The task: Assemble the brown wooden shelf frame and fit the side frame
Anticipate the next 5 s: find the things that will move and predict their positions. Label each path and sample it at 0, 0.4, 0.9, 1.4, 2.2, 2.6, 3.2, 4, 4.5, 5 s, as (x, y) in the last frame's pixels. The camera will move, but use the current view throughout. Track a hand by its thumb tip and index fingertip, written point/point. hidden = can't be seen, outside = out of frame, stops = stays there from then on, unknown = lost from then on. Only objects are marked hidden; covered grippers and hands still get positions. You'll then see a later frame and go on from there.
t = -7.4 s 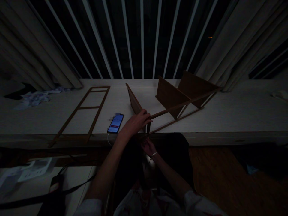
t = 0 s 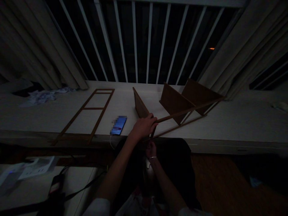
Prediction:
right hand: (150, 142)/(150, 143) (147, 155)/(147, 158) (150, 144)/(149, 147) (150, 144)/(149, 143) (151, 144)/(149, 143) (150, 143)/(150, 145) (151, 143)/(149, 144) (154, 143)/(152, 141) stops

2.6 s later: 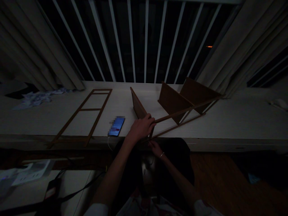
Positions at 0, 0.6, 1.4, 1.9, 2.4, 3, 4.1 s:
right hand: (149, 143)/(149, 145) (150, 144)/(148, 144) (153, 144)/(150, 142) (152, 143)/(151, 141) (152, 142)/(152, 141) (152, 141)/(155, 139) (151, 143)/(149, 141)

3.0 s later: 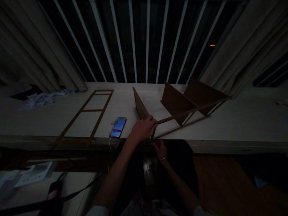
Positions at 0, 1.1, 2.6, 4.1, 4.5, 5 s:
right hand: (154, 143)/(157, 141) (152, 145)/(151, 144) (152, 144)/(152, 147) unknown

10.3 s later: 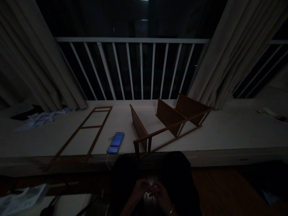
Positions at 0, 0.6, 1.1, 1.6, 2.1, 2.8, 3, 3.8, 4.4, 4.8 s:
left hand: (152, 186)/(150, 187) (148, 168)/(148, 173) (146, 144)/(149, 138) (147, 139)/(149, 133) stops
right hand: (153, 188)/(153, 188) (151, 172)/(148, 177) (153, 146)/(149, 144) (151, 143)/(148, 142) (151, 142)/(148, 142) (149, 143)/(146, 143) (150, 142)/(147, 143) (149, 140)/(148, 145) (150, 140)/(148, 143) (150, 141)/(149, 145)

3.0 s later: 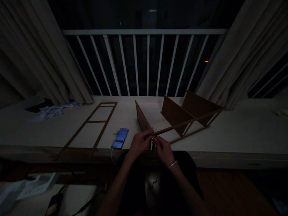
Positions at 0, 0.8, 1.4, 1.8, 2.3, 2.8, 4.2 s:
right hand: (156, 140)/(152, 142) (155, 138)/(153, 143) (156, 139)/(154, 141) (156, 140)/(155, 144) (158, 140)/(158, 138) (156, 140)/(154, 142) (155, 136)/(153, 140)

